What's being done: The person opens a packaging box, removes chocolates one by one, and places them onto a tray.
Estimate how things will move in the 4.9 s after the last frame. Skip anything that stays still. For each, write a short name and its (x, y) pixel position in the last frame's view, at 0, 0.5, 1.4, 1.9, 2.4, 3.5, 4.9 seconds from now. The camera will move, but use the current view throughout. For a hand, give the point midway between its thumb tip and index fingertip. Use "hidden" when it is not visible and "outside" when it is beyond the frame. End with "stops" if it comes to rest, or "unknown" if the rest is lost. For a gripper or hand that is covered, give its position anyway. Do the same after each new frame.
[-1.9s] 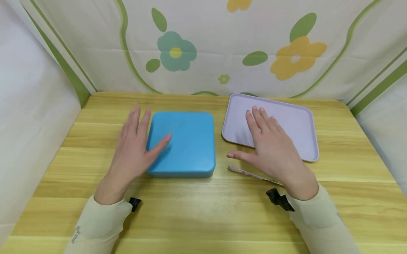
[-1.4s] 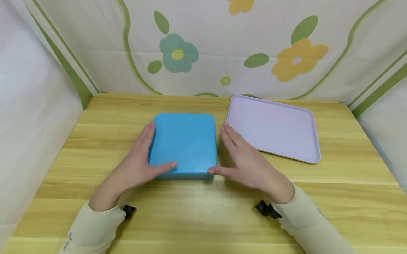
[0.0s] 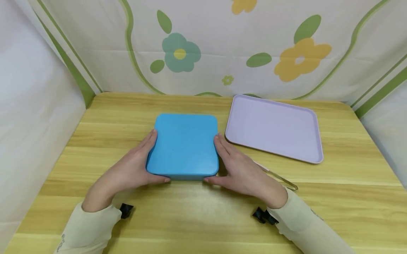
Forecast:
blue chocolate tin base: (184, 179) (184, 178) (184, 177) (184, 176) (184, 176) (185, 174) (185, 170)

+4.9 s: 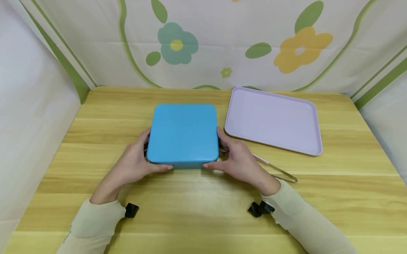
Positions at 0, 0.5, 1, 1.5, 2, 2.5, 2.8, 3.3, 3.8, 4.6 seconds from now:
blue square tin lid: (184, 133) (184, 132) (183, 132) (183, 132) (184, 132) (184, 132) (184, 131) (185, 130) (184, 130) (184, 123)

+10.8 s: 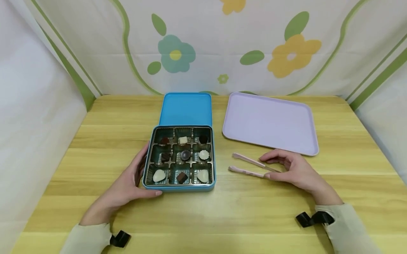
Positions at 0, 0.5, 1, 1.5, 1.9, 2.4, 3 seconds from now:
pink-tipped metal tongs: (261, 169) (262, 168) (261, 167) (260, 166) (260, 164) (257, 141) (232, 130)
right hand: (265, 168) (265, 172) (263, 169) (263, 168) (262, 166) (261, 147) (232, 132)

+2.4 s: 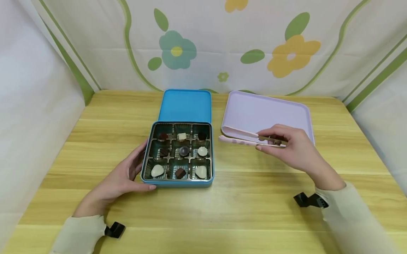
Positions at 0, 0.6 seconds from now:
pink-tipped metal tongs: (255, 139) (231, 127)
right hand: (259, 144) (231, 129)

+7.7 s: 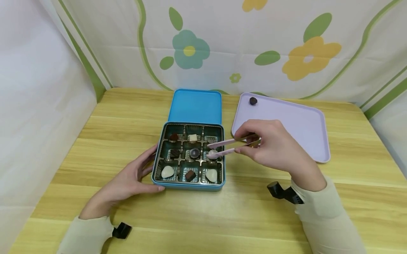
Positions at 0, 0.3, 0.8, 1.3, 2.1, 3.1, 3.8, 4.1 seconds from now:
pink-tipped metal tongs: (235, 145) (227, 148) (227, 147) (236, 139) (264, 117) (273, 118) stops
round white swirl chocolate: (213, 155) (213, 155) (212, 153) (211, 148) (235, 116) (251, 114) stops
right hand: (237, 147) (228, 149) (229, 148) (241, 139) (273, 117) (279, 117) stops

